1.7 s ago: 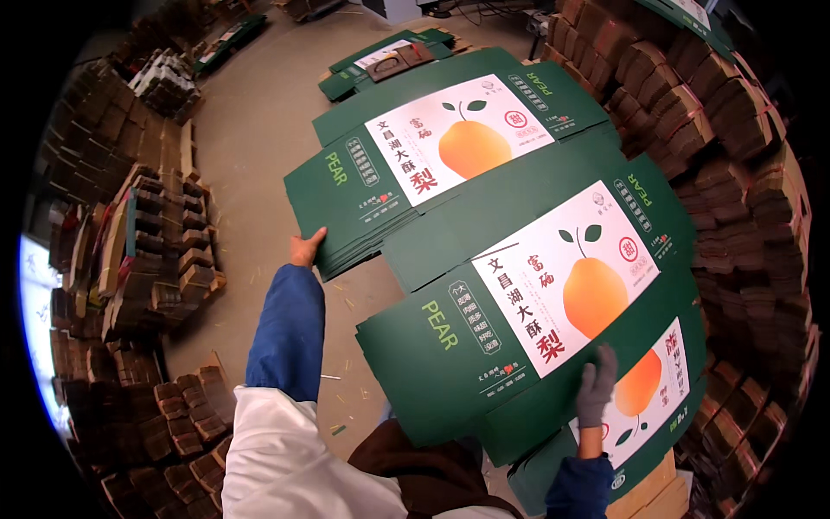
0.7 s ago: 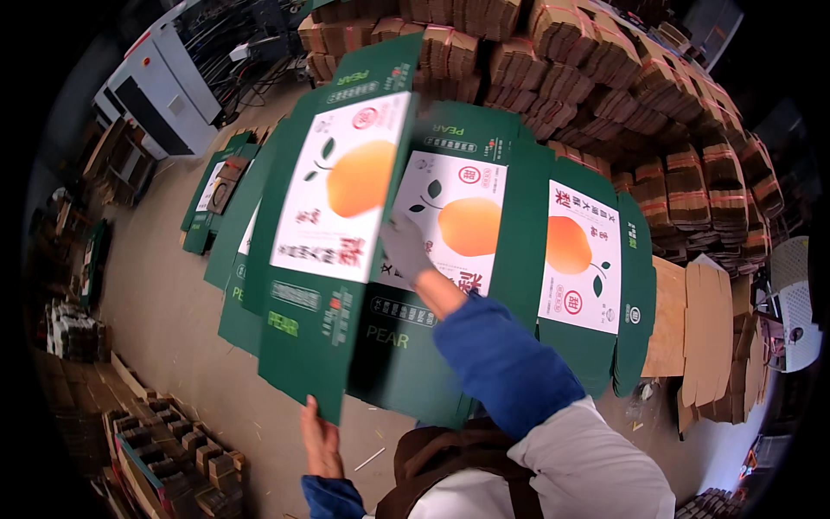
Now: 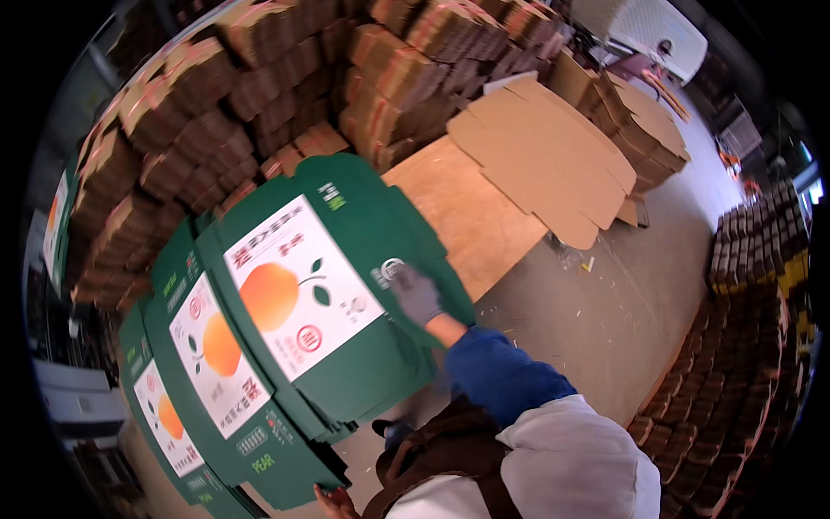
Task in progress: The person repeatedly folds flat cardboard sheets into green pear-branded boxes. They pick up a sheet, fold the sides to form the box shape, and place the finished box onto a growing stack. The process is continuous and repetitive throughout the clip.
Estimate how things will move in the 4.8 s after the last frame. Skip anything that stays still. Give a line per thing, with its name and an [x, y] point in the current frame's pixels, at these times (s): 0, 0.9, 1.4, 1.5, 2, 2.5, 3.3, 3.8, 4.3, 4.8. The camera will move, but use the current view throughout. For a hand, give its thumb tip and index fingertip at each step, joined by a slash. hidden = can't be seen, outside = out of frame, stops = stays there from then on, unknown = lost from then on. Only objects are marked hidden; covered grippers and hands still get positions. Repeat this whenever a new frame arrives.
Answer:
green PEAR-printed cardboard sheet: [214, 353] [272, 350] stops
green printed cardboard sheet with rounded flaps and brown back: [545, 156] [544, 191] [548, 194] [563, 170] [378, 79] [307, 295] [371, 237] [337, 221] [341, 219] [342, 213]
left hand: [336, 492]/[321, 484] [514, 260]/[506, 254] [505, 269]/[505, 267] [488, 244]/[490, 245] [156, 282]/[222, 244] [264, 406]/[266, 400] [292, 408]/[284, 401] [298, 400]/[298, 400] [310, 410]/[288, 396] [309, 410]/[288, 394]
right hand: [394, 278]/[398, 272] [571, 280]/[561, 277] [630, 212]/[627, 212] [651, 168]/[649, 165] [494, 233]/[454, 196] [393, 379]/[372, 358] [254, 205]/[266, 187] [213, 199]/[228, 191] [216, 212]/[225, 199] [218, 210]/[228, 196]

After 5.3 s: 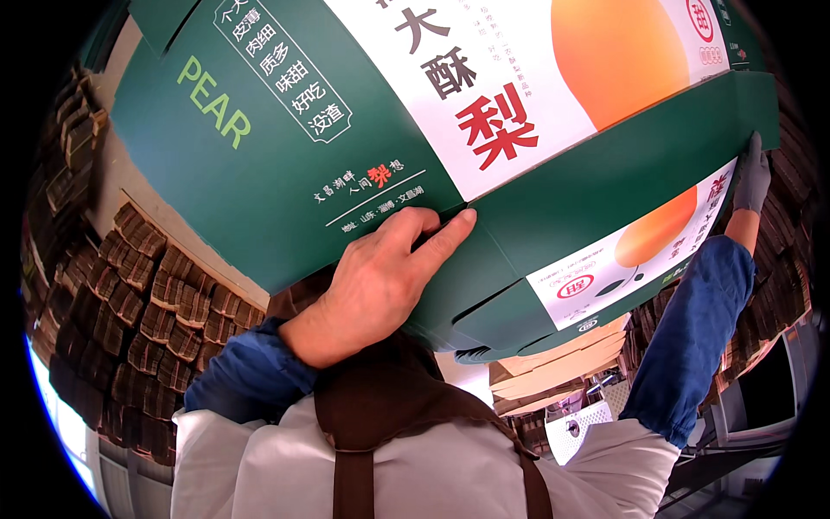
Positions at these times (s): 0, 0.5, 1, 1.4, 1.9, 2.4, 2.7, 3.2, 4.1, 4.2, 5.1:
green printed cardboard sheet with rounded flaps and brown back: [642, 240] [645, 237] [651, 248] [654, 248] [650, 248] [648, 250] [645, 251] [631, 253] [622, 252] [623, 255] [647, 254]
left hand: [421, 253]/[465, 216] [414, 256]/[456, 214] [412, 248]/[452, 211] [409, 247]/[449, 212] [409, 248]/[448, 213] [407, 246]/[449, 213] [407, 250]/[448, 215] [416, 245]/[458, 211] [412, 239]/[456, 208] [412, 238]/[456, 208] [389, 248]/[419, 224]
right hand: [755, 134]/[749, 135] [750, 135]/[746, 141] [750, 152]/[736, 168] [755, 162]/[741, 164] [746, 162]/[734, 159] [744, 158]/[731, 156] [739, 155]/[730, 153] [740, 159]/[738, 147] [739, 161]/[740, 140] [739, 163]/[740, 144] [680, 32]/[708, 26]

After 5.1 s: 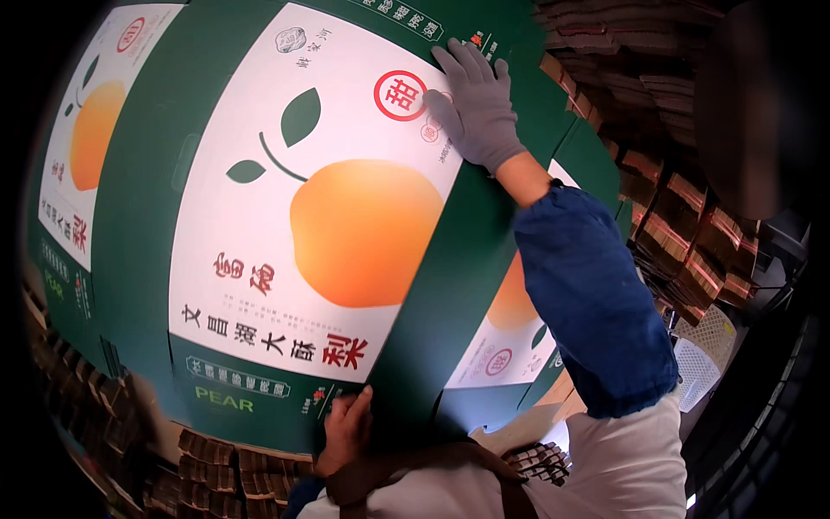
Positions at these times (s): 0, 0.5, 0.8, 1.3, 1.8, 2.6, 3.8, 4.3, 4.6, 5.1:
green PEAR-printed cardboard sheet: [88, 136] [88, 136] [88, 136] [88, 136] [74, 136] hidden [334, 206] stops
green printed cardboard sheet with rounded flaps and brown back: hidden hidden [611, 380] [611, 380] [611, 380] [611, 380] [601, 372] [604, 402] [595, 408] [661, 459]
left hand: [366, 408]/[369, 390] [366, 388]/[369, 370] [368, 392]/[357, 382] [110, 339]/[108, 349] [89, 322]/[92, 336] [106, 457]/[105, 450] [397, 418]/[388, 423] [553, 393]/[552, 383] [533, 400]/[532, 390] [623, 466]/[619, 463]
right hand: [426, 99]/[444, 52] [339, 258]/[342, 201] [317, 326]/[311, 279] [334, 317]/[324, 279] [339, 312]/[330, 277] unknown

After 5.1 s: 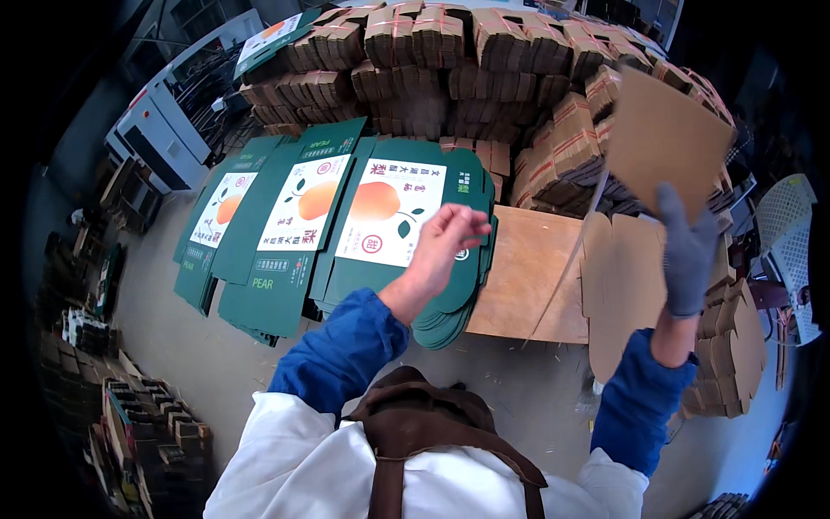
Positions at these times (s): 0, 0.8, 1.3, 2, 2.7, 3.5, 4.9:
green printed cardboard sheet with rounded flaps and brown back: [616, 195] [387, 233] [406, 209] [424, 230] [482, 220] [429, 209] [441, 212]
left hand: [466, 210]/[473, 219] [318, 294]/[313, 290] [324, 284]/[318, 280] [335, 282]/[327, 277] [343, 247]/[333, 226] [324, 276]/[319, 271] [312, 284]/[312, 263]
right hand: [658, 204]/[659, 180] [229, 299]/[194, 283] [273, 150]/[246, 142] [441, 166]/[455, 168] [423, 118]/[419, 124] [412, 125]/[415, 130] [403, 131]/[415, 137]

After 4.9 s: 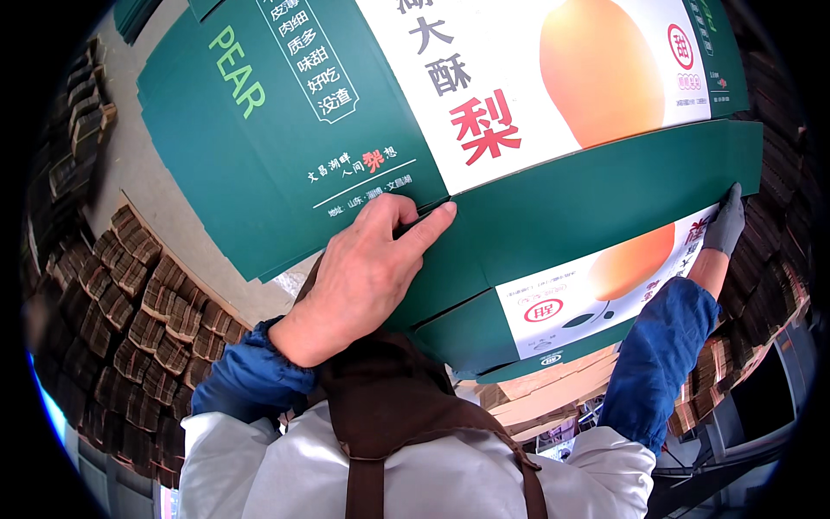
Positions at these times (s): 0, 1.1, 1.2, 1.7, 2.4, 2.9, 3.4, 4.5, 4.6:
green printed cardboard sheet with rounded flaps and brown back: [616, 275] [584, 276] [583, 276] [578, 268] [594, 259] [602, 268] stops
left hand: [400, 247]/[446, 211] [384, 244]/[423, 207] [383, 244]/[422, 207] [381, 243]/[423, 206] [385, 231]/[423, 198] [378, 228]/[417, 195] [392, 229]/[432, 196] [136, 17]/[126, 38] [145, 12]/[143, 29]
right hand: [736, 185]/[722, 183] [726, 195]/[709, 203] [725, 195]/[707, 204] [719, 184]/[703, 199] [666, 110]/[692, 97] [662, 58]/[683, 41] [637, 55]/[672, 50] [393, 120]/[448, 69] [394, 124]/[447, 75]

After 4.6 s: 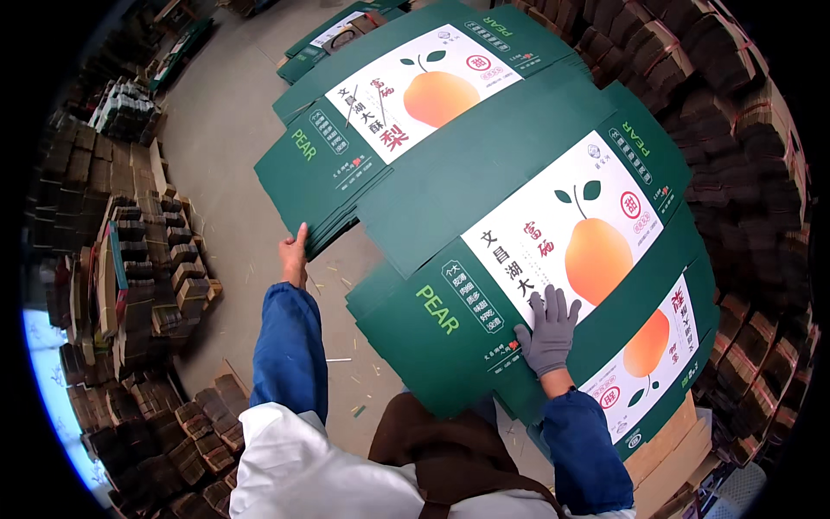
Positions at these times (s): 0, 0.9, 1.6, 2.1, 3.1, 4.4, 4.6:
green PEAR-printed cardboard sheet: [418, 91] [407, 37] [329, 142] [577, 224] [603, 247] stops
green printed cardboard sheet with rounded flaps and brown back: [674, 470] [674, 470] [674, 470] [674, 470] [653, 463] [727, 429] [692, 404]
left hand: [304, 226]/[298, 239] [181, 190]/[184, 187] [324, 373]/[318, 354] [437, 406]/[436, 405] [619, 438]/[621, 432] [722, 454]/[709, 461] [660, 428]/[648, 419]
right hand: [517, 327]/[537, 296] [458, 79]/[415, 100] [362, 173]/[367, 174] [577, 302]/[575, 293] [598, 499]/[590, 498] [694, 508]/[712, 500] [624, 459]/[646, 445]

